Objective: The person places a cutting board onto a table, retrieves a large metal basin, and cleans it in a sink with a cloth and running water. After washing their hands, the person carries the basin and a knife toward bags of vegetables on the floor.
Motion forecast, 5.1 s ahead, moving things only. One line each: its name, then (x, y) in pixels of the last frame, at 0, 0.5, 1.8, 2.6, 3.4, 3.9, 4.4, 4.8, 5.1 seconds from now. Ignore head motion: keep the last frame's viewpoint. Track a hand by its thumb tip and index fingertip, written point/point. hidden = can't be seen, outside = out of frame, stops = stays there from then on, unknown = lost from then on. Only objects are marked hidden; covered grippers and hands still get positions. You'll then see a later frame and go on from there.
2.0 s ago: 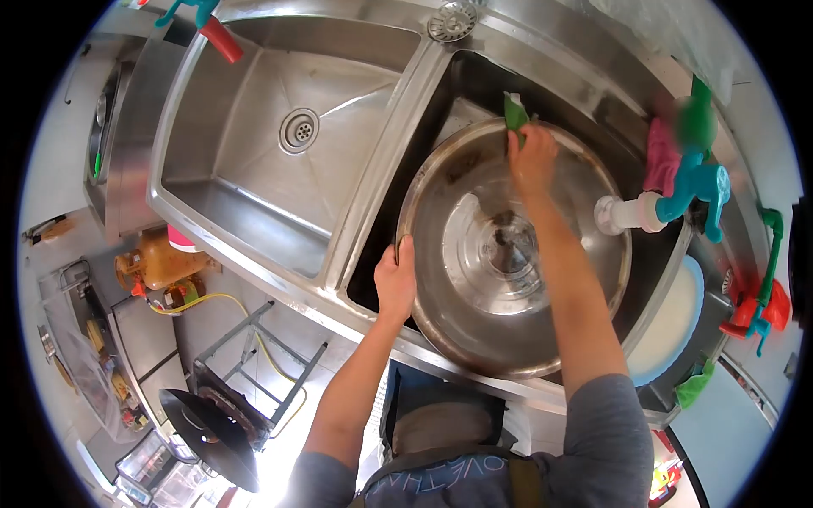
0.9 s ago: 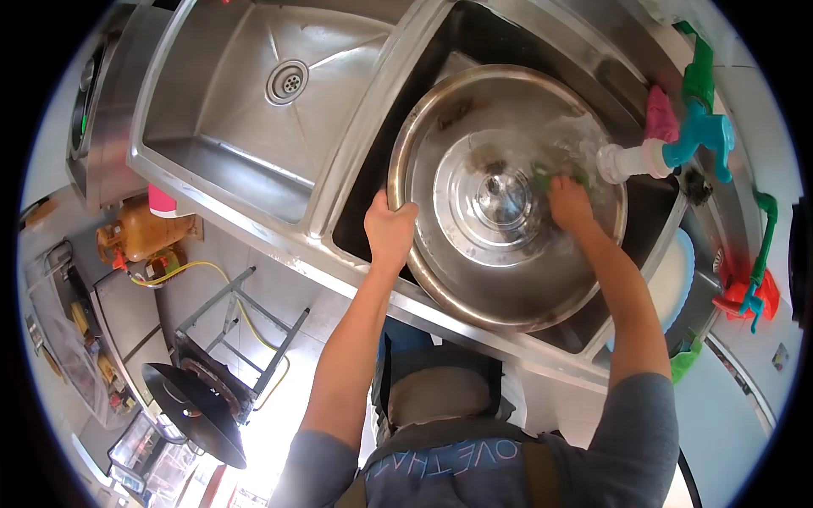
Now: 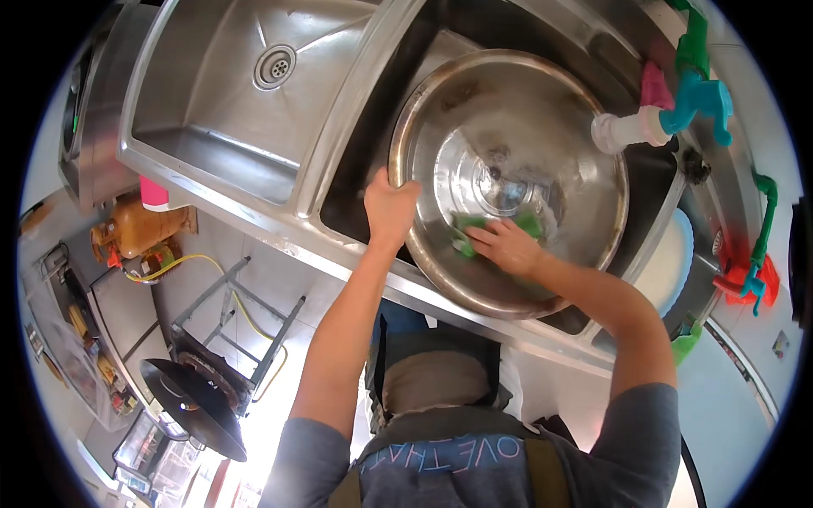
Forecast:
green cleaning cloth: (495, 231) (530, 158) (533, 145) (516, 146) (564, 94) (493, 288) (495, 171) (551, 170) (531, 172)
left hand: (412, 185)/(405, 182) (408, 188)/(402, 184) (417, 189)/(410, 171) (417, 192)/(413, 181) (423, 193)/(418, 178) (424, 192)/(417, 179) (457, 185)/(443, 157) (486, 114)/(493, 118) (512, 144)/(504, 129)
right hand: (489, 247)/(472, 236) (543, 168)/(541, 148) (510, 144)/(526, 125) (515, 153)/(524, 141) (575, 105)/(581, 82) (515, 295)/(509, 275) (528, 149)/(528, 146) (514, 167)/(488, 171) (522, 135)/(526, 123)

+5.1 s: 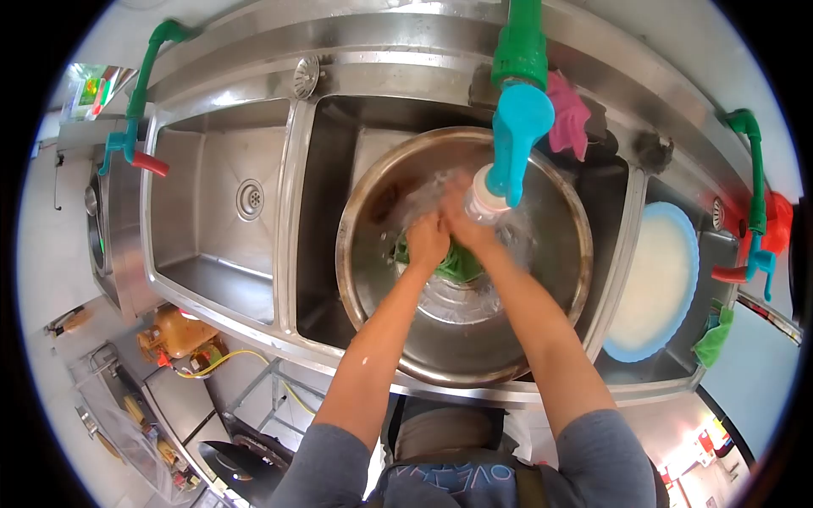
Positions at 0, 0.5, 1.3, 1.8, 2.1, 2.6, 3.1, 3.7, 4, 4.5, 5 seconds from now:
green cleaning cloth: (440, 258) hidden hidden (424, 295) (510, 361) (734, 389) (712, 343) stops
left hand: (443, 222)/(434, 209) (426, 207)/(441, 209) (418, 256)/(454, 256) (417, 261)/(429, 289) (532, 368)/(533, 349) (617, 336)/(615, 332) (452, 260)/(453, 260) (438, 229)/(442, 232) (450, 220)/(454, 224) (469, 204)/(474, 207) (485, 178)/(497, 177)
right hand: (446, 211)/(448, 197) (428, 223)/(434, 217) (440, 260)/(458, 247) (428, 305)/(433, 287) (552, 365)/(549, 348) (740, 400)/(742, 393) (687, 364)/(698, 348) (600, 281)/(605, 183) (470, 97)/(523, 66) (581, 109)/(523, 89) (508, 183)/(497, 180)

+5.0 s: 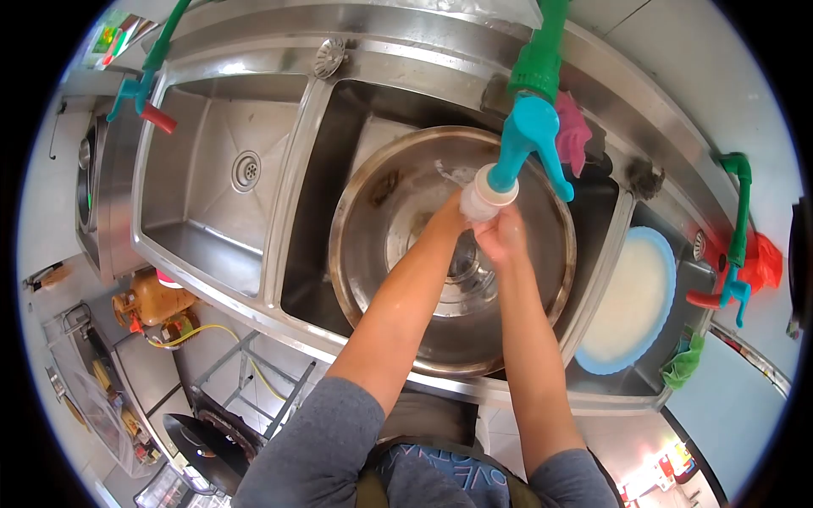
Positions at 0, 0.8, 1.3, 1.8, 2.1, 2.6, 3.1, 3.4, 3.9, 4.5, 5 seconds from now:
large stainless steel basin: (452, 250) (452, 250) (452, 250) (450, 254) (424, 252) (412, 287) (450, 259) (454, 255) (453, 256) (442, 257) (423, 281)
turquoise lever handle of the white-nozzled faucet: (539, 131) (539, 131) (539, 131) (539, 131) (539, 131) (539, 131) (539, 131) (532, 132) (570, 143) (563, 136) (563, 136)
left hand: (484, 180)/(495, 182) (462, 173)/(482, 177) (532, 256)/(510, 239) (343, 267)/(336, 265) (333, 203)/(340, 212) (636, 180)/(595, 165) (320, 214)/(310, 203) (564, 208)/(607, 141) (593, 194)/(611, 168) (426, 232)/(426, 233) (493, 260)/(479, 237)
right hand: (506, 187)/(497, 183) (485, 178)/(474, 170) (470, 162)/(476, 165) (559, 250)/(572, 228) (516, 266)/(529, 260) (455, 338)/(445, 334) (539, 333)/(545, 318) (536, 328)/(542, 314) (533, 323)/(536, 312) (516, 338)/(523, 329) (517, 378)/(523, 365)

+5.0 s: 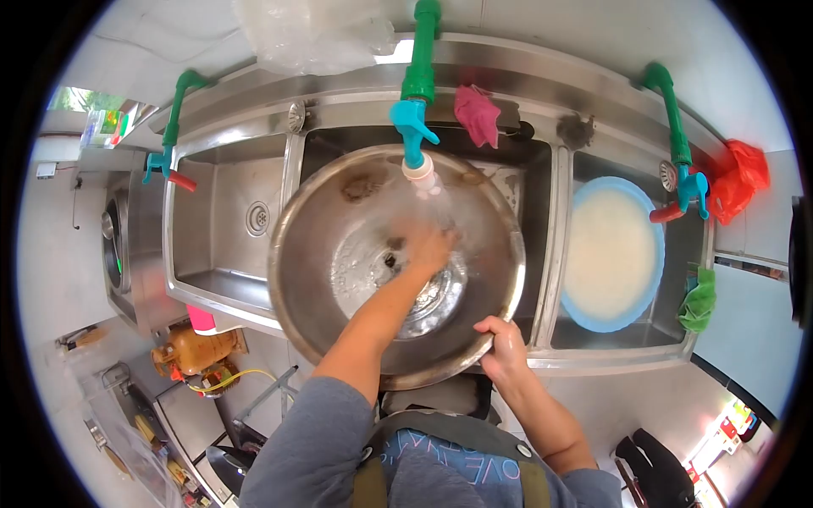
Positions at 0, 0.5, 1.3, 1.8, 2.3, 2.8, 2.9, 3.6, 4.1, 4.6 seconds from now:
large stainless steel basin: (396, 265) (411, 266) (430, 263) (436, 262) (388, 254) (393, 242) (392, 242) (383, 243) (393, 244) (394, 243)
left hand: (451, 238)/(438, 223) (457, 242)/(442, 227) (412, 310)/(427, 283) (336, 243)/(328, 237) (324, 277)/(318, 263) (326, 273)/(324, 265) (326, 266)/(323, 258) (317, 251)/(314, 241) (321, 253)/(319, 244) (323, 244)/(323, 235)
right hand: (481, 324)/(486, 313) (492, 320)/(499, 313) (509, 315)/(512, 302) (533, 292)/(535, 277) (435, 318)/(431, 313) (349, 247)/(349, 228) (341, 292)/(333, 269) (409, 329)/(407, 326) (352, 310)/(337, 293) (365, 262)/(349, 248)

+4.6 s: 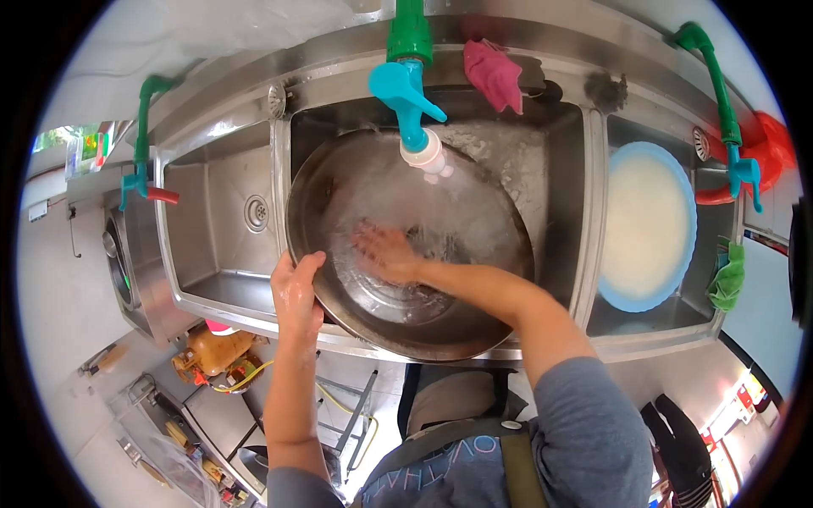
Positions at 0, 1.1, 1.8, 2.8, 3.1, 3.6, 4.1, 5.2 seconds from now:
large stainless steel basin: (409, 245) (344, 332) (249, 445) (208, 414) (286, 408) outside (439, 498) outside
turquoise lever handle of the white-nozzled faucet: (399, 88) (399, 88) (323, 196) outside hidden hidden hidden hidden
left hand: (322, 257)/(320, 244) (196, 376)/(207, 385) (189, 458)/(189, 462) outside outside outside outside (545, 465)/(541, 462)
right hand: (377, 261)/(356, 245) (424, 313)/(434, 323) (341, 159)/(352, 146) (347, 381)/(339, 386) (374, 369)/(369, 376) (375, 473)/(372, 471) (421, 485)/(427, 479) outside

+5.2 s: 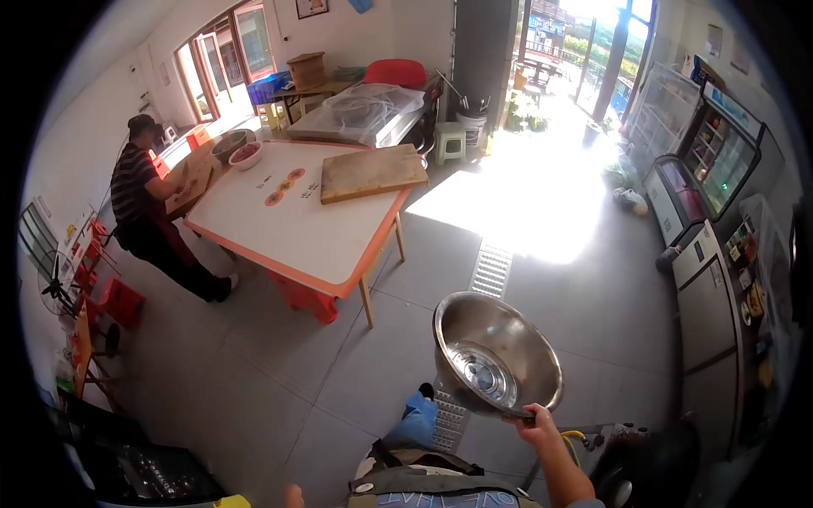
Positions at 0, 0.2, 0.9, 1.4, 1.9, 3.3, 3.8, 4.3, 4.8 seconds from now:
large stainless steel basin: (497, 356) (528, 321) (566, 232) (540, 174) (534, 173) (518, 169) (548, 143) (585, 141) (610, 149)
left hand: (288, 483)/(295, 489) (302, 424)/(304, 427) (439, 237)/(433, 239) (453, 177)/(450, 181) (434, 159)/(433, 163) (419, 158)/(417, 160) (447, 130)/(446, 131) (486, 130)/(483, 130) (546, 107)/(545, 106)
right hand: (526, 406)/(521, 407) (547, 368)/(538, 369) (583, 251)/(579, 254) (558, 184)/(555, 187) (549, 176)/(548, 178) (526, 162)/(526, 162) (544, 145)/(544, 146) (580, 143)/(580, 144) (601, 147)/(599, 148)

